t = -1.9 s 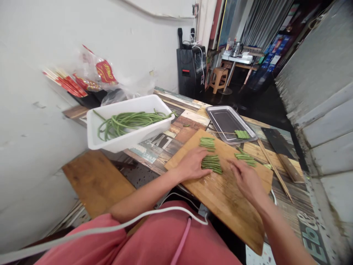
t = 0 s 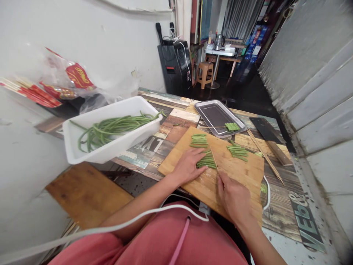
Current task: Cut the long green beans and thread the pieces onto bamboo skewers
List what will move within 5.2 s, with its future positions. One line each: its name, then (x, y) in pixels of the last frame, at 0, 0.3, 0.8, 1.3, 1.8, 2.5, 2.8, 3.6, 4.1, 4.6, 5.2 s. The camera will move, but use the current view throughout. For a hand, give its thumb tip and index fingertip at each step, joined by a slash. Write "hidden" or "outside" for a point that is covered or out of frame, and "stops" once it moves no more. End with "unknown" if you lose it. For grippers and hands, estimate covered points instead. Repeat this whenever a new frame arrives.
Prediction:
bamboo skewer: (220, 177) (219, 176) (219, 177) (223, 195) stops
right hand: (220, 178)/(219, 174) (220, 178)/(219, 173) (221, 178)/(219, 173) (230, 214)/(227, 201) (229, 218)/(226, 205) (230, 217)/(227, 204) (231, 218)/(228, 204) (229, 215)/(225, 204) stops

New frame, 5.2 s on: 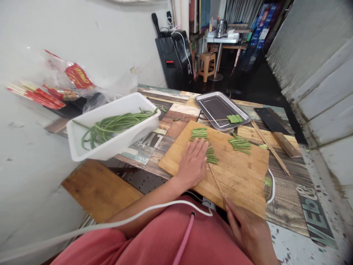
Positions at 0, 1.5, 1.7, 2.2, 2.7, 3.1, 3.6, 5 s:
left hand: (205, 159)/(208, 145) (205, 162)/(206, 163) (205, 163)/(206, 162) (206, 162)/(207, 164) (206, 162)/(207, 164) (206, 162)/(207, 164) (207, 162)/(207, 165) (204, 159)/(207, 161)
right hand: (231, 210)/(226, 198) (231, 210)/(226, 198) (231, 209)/(226, 198) (231, 209)/(226, 198) (230, 207)/(225, 198) (229, 203)/(224, 199) (229, 200)/(224, 197) (226, 201)/(225, 206)

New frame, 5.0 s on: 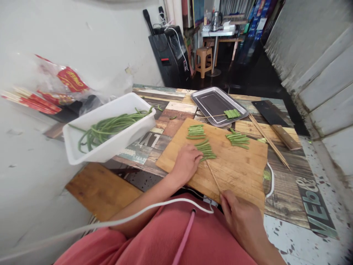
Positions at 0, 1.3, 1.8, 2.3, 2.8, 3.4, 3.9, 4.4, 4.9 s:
bamboo skewer: (217, 184) (217, 185) (215, 185) (220, 191) (222, 183) (219, 184) (221, 184) (219, 183) (219, 182)
cut green bean piece: (207, 158) (207, 156) (206, 157) (219, 174) (223, 180) stops
left hand: (201, 156)/(204, 157) (207, 152)/(205, 160) (209, 154)/(208, 159) (220, 168)/(221, 174) (206, 157)/(208, 157) (205, 157)/(207, 158) stops
right hand: (224, 197)/(223, 201) (223, 201)/(220, 197) (224, 202)/(218, 193) (224, 201)/(220, 189) (228, 197)/(225, 189) (226, 198)/(224, 192) (229, 199)/(226, 193) (227, 199)/(224, 196) (227, 198)/(223, 196)

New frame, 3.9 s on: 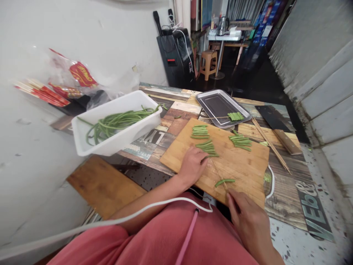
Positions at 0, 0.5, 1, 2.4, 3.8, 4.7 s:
left hand: (207, 158)/(210, 157) (207, 159)/(209, 158) (206, 158)/(209, 158) (207, 158)/(210, 159) (212, 161)/(213, 159) (218, 158)/(211, 162)

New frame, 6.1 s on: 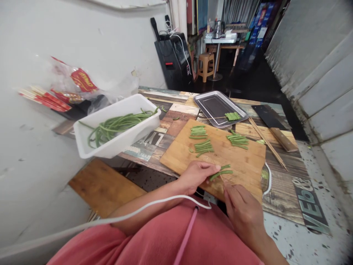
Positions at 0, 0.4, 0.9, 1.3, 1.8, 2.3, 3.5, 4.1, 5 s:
cut green bean piece: (221, 168) (221, 170) (220, 170) (219, 170) (221, 173) (219, 175) (218, 174) (218, 175) (219, 172)
cut green bean piece: hidden hidden (206, 151) (208, 153) (208, 155) (207, 155) (208, 155) (208, 155) (218, 169)
left hand: (224, 167)/(220, 176) (224, 169)/(221, 178) (202, 154)/(203, 152) (205, 156)/(204, 156) (205, 156)/(206, 156) (206, 158)/(206, 155) (203, 157)/(207, 156) (203, 156)/(207, 155) (214, 173)/(218, 171)

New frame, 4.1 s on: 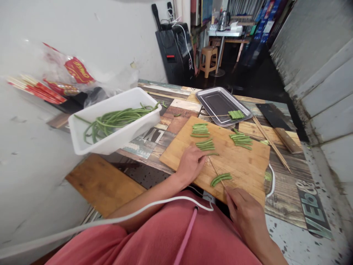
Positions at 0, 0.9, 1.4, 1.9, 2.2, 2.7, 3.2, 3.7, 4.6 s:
cut green bean piece: (222, 179) (222, 176) (222, 176) (223, 175) (226, 180) (227, 184) stops
cut green bean piece: (220, 176) (221, 173) (221, 173) (222, 172) (225, 178) (226, 182) stops
cut green bean piece: (210, 155) (220, 170) (220, 170) (221, 169) (224, 177) stops
cut green bean piece: hidden hidden hidden (206, 150) (213, 158) stops
left hand: (205, 156)/(209, 155) (216, 174)/(220, 172) (215, 174)/(219, 176) (215, 173)/(220, 173) (207, 161)/(213, 162) stops
right hand: (227, 194)/(224, 192) (226, 191)/(222, 190) (226, 191)/(222, 189) (226, 190)/(222, 187) (231, 196)/(227, 193) (232, 201)/(229, 199) stops

